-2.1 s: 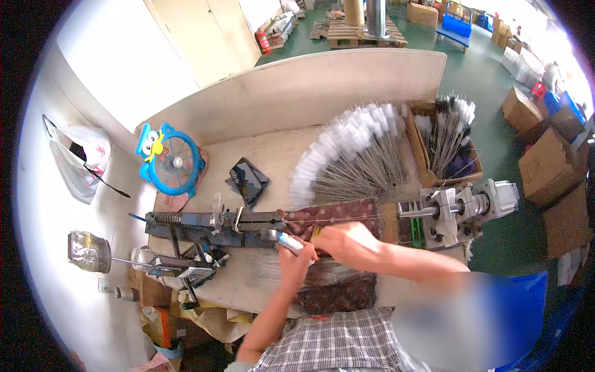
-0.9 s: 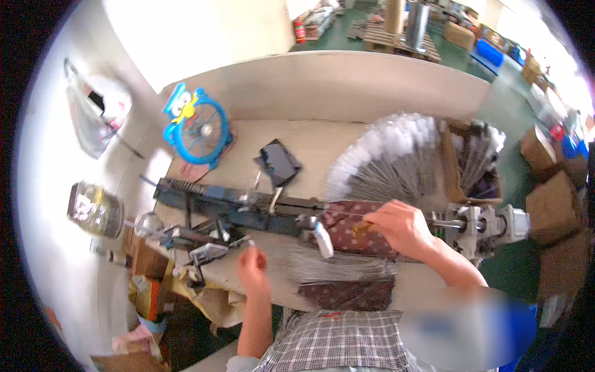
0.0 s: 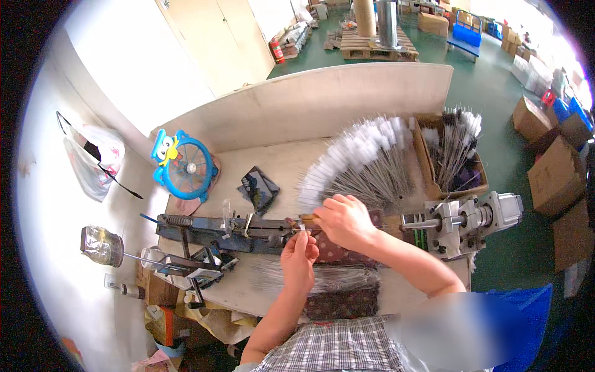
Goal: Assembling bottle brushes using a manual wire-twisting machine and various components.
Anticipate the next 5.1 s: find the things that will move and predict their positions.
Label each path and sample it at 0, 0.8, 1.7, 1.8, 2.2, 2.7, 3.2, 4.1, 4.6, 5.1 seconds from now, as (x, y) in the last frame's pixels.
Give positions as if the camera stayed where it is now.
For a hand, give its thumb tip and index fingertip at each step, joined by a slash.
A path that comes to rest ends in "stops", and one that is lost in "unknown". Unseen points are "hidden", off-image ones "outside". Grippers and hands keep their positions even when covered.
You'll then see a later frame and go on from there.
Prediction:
yellow bristle holder tool: (309, 219) (306, 234) (307, 230) (307, 231) (308, 231) (307, 230) (306, 229) (311, 231) (313, 236) (318, 242)
white bristle tuft: (303, 228) (286, 232) (291, 230) (290, 232) (288, 233) (287, 231) (285, 232) (293, 231) (315, 227) (315, 227)
left hand: (301, 233)/(305, 235) (286, 236)/(302, 233) (305, 235)/(306, 232) (302, 235)/(305, 233) (306, 235)/(308, 231) (301, 235)/(306, 231) (308, 234)/(309, 230) (285, 235)/(306, 230) (288, 240)/(307, 232) (184, 295)/(194, 293)
right hand: (321, 222)/(325, 219) (305, 240)/(304, 223) (320, 238)/(313, 227) (320, 238)/(314, 227) (320, 240)/(314, 226) (317, 242)/(309, 228) (318, 240)/(311, 228) (328, 237)/(325, 223) (334, 240)/(332, 232) (367, 269)/(363, 267)

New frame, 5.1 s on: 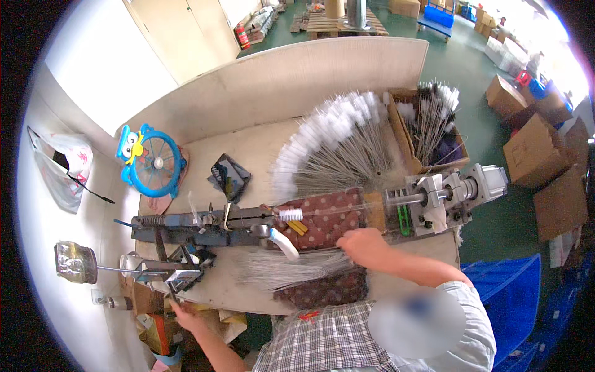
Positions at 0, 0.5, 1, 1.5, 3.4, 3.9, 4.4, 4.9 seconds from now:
white clamp lever handle: (284, 245) (284, 245) (247, 244) (246, 246) (282, 244) (276, 244) stops
yellow bristle holder tool: (297, 227) (297, 227) (297, 227) (297, 227) (297, 227) (300, 230) (308, 239) (312, 211)
metal brush stem wire: hidden hidden (339, 246) (341, 182) (350, 207) (363, 206) stops
white bristle tuft: hidden hidden hidden hidden hidden hidden (205, 266) (303, 217)
left hand: (168, 301)/(178, 298) (241, 274)/(245, 269) (231, 233)/(252, 236) (355, 224)/(358, 215) (284, 236)/(286, 241) (259, 246)/(255, 249) (204, 270)/(211, 270) (301, 225)/(309, 225)
right hand: (350, 250)/(346, 249) (368, 247)/(362, 243) (373, 248)/(369, 242) (407, 189)/(394, 178) (292, 219)/(289, 217) (307, 233)/(300, 224) (312, 243)/(312, 236) (325, 211)/(322, 201)

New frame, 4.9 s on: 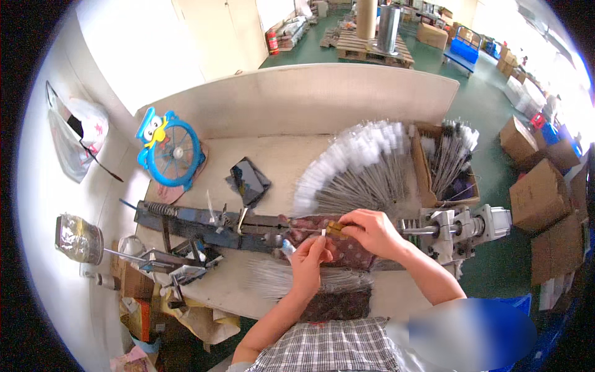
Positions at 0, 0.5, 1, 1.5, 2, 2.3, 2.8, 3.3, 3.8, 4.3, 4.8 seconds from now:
yellow bristle holder tool: (336, 229) (351, 231) (310, 216) (311, 225) (307, 227) (305, 228) (307, 230) (307, 229) (307, 229) (308, 236) (309, 240)
white bristle tuft: (324, 232) (344, 232) (305, 227) (301, 229) (302, 229) (304, 228) (300, 230) (298, 231) (304, 230) (315, 229) (315, 229)
left hand: (320, 240)/(327, 241) (337, 236)/(342, 236) (301, 234)/(307, 235) (288, 229)/(309, 227) (299, 235)/(302, 236) (306, 234)/(305, 233) (298, 233)/(303, 233) (304, 234)/(304, 233) (292, 234)/(302, 228) (283, 242)/(300, 233) (170, 294)/(178, 290)
right hand: (347, 230)/(345, 220) (360, 232)/(358, 223) (320, 222)/(321, 214) (312, 233)/(313, 222) (313, 241)/(309, 228) (323, 238)/(319, 227) (312, 238)/(311, 223) (317, 239)/(314, 227) (329, 238)/(328, 226) (335, 249)/(333, 242) (352, 269)/(350, 265)

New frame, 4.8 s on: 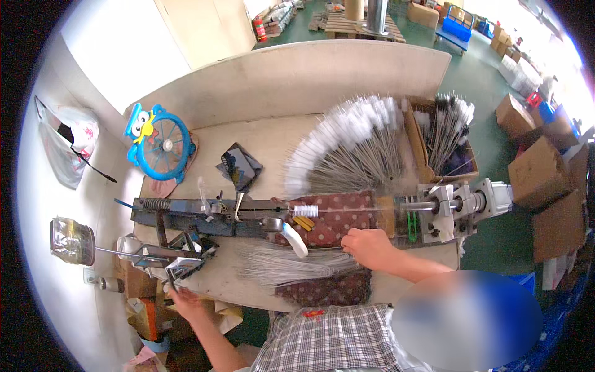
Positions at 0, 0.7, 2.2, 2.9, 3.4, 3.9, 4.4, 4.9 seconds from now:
white clamp lever handle: (295, 240) (297, 232) (244, 236) (296, 238) (286, 240) stops
yellow bristle holder tool: (304, 223) (304, 223) (304, 223) (304, 223) (306, 228) (308, 233) (323, 203) (328, 217)
metal brush stem wire: hidden (336, 247) (368, 209) (371, 206) (382, 207) stops
white bristle tuft: hidden hidden hidden hidden hidden (213, 251) (305, 223) (297, 211)
left hand: (171, 289)/(179, 284) (305, 230)/(307, 231) (288, 248)/(289, 246) (296, 230)/(298, 233) (284, 240)/(275, 237) (208, 254)/(215, 255) (302, 230)/(306, 229) (301, 215)/(305, 216)
right hand: (351, 250)/(348, 246) (364, 252)/(359, 246) (294, 217)/(299, 214) (303, 214)/(304, 209) (308, 235)/(301, 227) (315, 237)/(310, 228) (335, 207)/(337, 196) (338, 218)/(337, 210)

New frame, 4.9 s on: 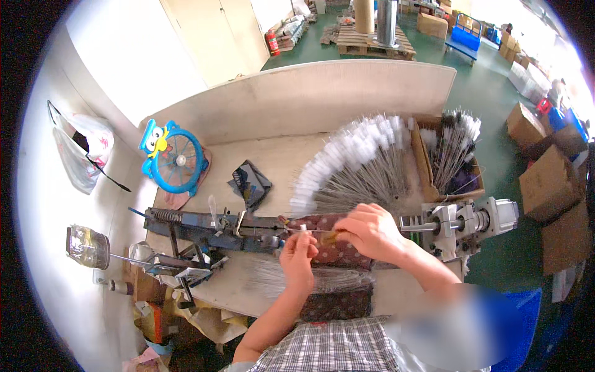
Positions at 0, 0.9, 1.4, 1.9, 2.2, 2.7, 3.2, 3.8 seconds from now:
yellow bristle holder tool: (330, 237) (306, 231) (301, 227) (303, 231) (300, 231) (300, 230) (304, 234) (308, 239)
left hand: (306, 234)/(310, 235) (291, 232)/(302, 229) (302, 233)/(301, 231) (298, 235)/(301, 229) (303, 236)/(303, 231) (291, 233)/(302, 228) (272, 240)/(305, 228) (180, 293)/(189, 292)
right hand: (340, 239)/(339, 230) (307, 237)/(307, 221) (318, 239)/(314, 227) (309, 240)/(308, 222) (315, 239)/(313, 226) (314, 241)/(312, 226) (332, 240)/(332, 232) (345, 273)/(346, 269)

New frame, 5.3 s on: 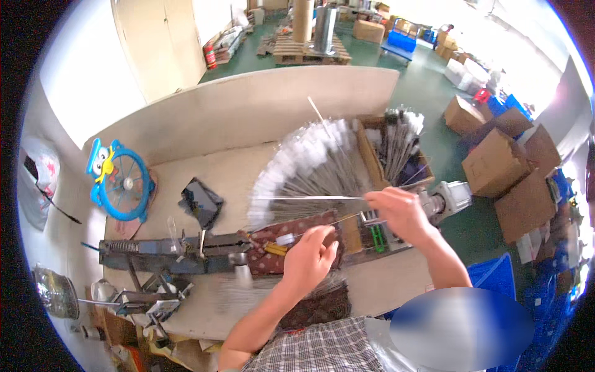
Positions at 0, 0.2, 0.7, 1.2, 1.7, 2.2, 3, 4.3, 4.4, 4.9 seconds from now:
white clamp lever handle: (244, 275) (244, 275) (244, 275) (217, 271) (266, 266) (259, 265) (259, 265) hidden hidden hidden
yellow bristle holder tool: (275, 249) (275, 249) (275, 249) (275, 249) (275, 249) (282, 243) (292, 231) (270, 240) stops
metal brush stem wire: (316, 197) (309, 193) (281, 238) (324, 230) (341, 227) stops
white bristle tuft: hidden hidden hidden hidden hidden hidden (281, 249) (264, 240) stops
left hand: (337, 245)/(335, 238) (322, 233)/(322, 228) (296, 242)/(293, 235) (212, 262)/(238, 273) (270, 259)/(271, 258) (223, 273)/(223, 273) (276, 258)/(281, 257) (247, 246)/(265, 239) (252, 246)/(265, 240) (268, 245)/(266, 244)
right hand: (383, 205)/(371, 198) (367, 210)/(356, 199) (296, 241)/(295, 235) (261, 244)/(262, 242) (285, 248)/(281, 243) (293, 259)/(282, 254) (305, 233)/(300, 223) (273, 247)/(270, 232) (272, 249)/(267, 232) (286, 246)/(282, 236)

